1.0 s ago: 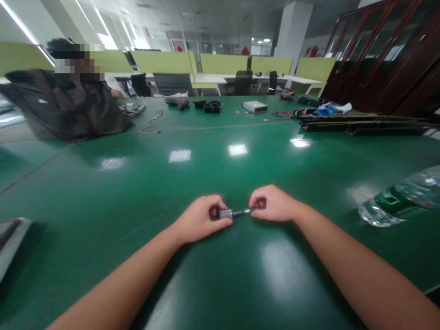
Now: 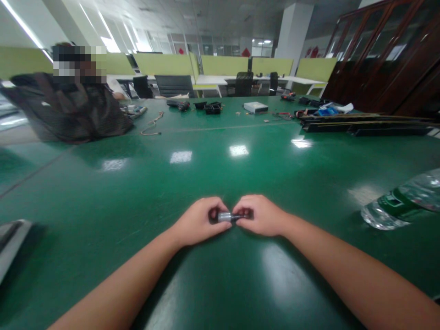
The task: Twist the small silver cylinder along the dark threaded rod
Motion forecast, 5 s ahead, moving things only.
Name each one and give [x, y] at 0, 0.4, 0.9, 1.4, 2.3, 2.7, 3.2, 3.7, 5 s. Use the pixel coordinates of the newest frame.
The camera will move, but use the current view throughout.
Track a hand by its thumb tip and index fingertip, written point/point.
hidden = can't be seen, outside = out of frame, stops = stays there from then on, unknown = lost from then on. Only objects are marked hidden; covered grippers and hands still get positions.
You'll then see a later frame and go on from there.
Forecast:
right hand: [240, 223]/[234, 219] [238, 224]/[233, 219] [235, 223]/[232, 219] [239, 223]/[237, 219] [250, 219]/[249, 216] [243, 222]/[234, 215] [241, 221]/[236, 219] [239, 223]/[235, 219] [240, 226]/[239, 221]

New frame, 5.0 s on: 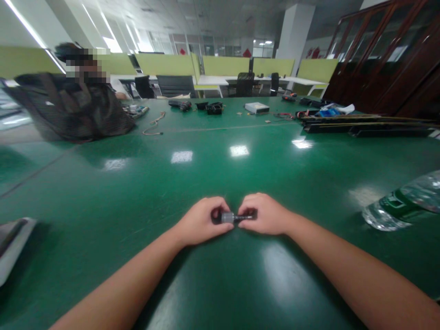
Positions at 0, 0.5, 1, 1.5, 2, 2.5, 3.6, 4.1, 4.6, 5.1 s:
right hand: [242, 226]/[240, 220] [258, 217]/[257, 213] [248, 221]/[247, 217] [244, 222]/[238, 217] [244, 222]/[237, 218] [242, 224]/[237, 220] [257, 212]/[256, 209] [245, 221]/[241, 217] [245, 221]/[238, 217] [244, 222]/[238, 218]

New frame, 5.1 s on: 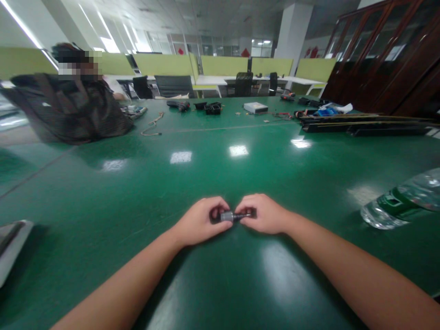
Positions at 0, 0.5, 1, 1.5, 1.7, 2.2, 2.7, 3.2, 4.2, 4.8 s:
right hand: [244, 222]/[237, 218] [243, 221]/[237, 218] [239, 222]/[235, 218] [242, 222]/[238, 218] [241, 223]/[238, 219] [242, 222]/[240, 218] [247, 221]/[245, 218] [254, 216]/[252, 214] [244, 220]/[237, 216] [243, 222]/[236, 217]

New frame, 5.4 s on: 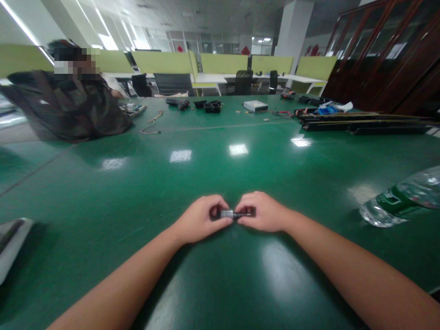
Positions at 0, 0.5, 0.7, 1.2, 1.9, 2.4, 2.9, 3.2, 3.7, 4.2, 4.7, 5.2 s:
right hand: [240, 222]/[237, 217] [241, 221]/[240, 217] [245, 220]/[244, 217] [247, 219]/[247, 216] [255, 213]/[252, 212] [244, 220]/[236, 214] [239, 217]/[239, 212] [238, 219]/[235, 215] [238, 219]/[236, 216] [242, 218]/[239, 216] [255, 207]/[253, 206] [245, 217]/[244, 214]

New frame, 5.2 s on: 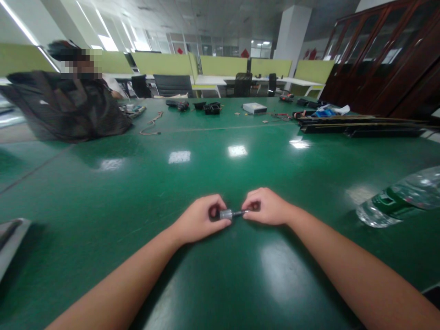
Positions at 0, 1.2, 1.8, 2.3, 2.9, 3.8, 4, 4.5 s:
right hand: [244, 217]/[243, 215] [238, 221]/[235, 217] [237, 223]/[236, 218] [241, 221]/[240, 218] [256, 207]/[253, 206] [240, 220]/[235, 217] stops

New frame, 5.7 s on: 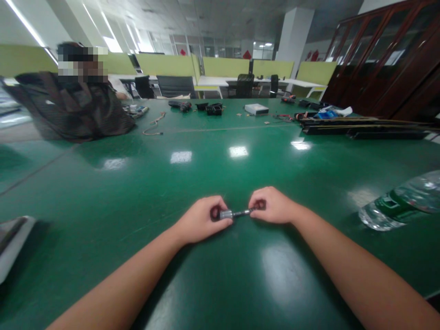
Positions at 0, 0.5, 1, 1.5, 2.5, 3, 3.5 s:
left hand: [230, 221]/[225, 216] [229, 223]/[225, 216] [227, 226]/[226, 216] [234, 224]/[234, 219] stops
right hand: [252, 214]/[251, 213] [247, 218]/[248, 215] [240, 223]/[236, 219] [238, 222]/[235, 219] [241, 222]/[237, 219] [243, 221]/[239, 219] [246, 220]/[244, 218]

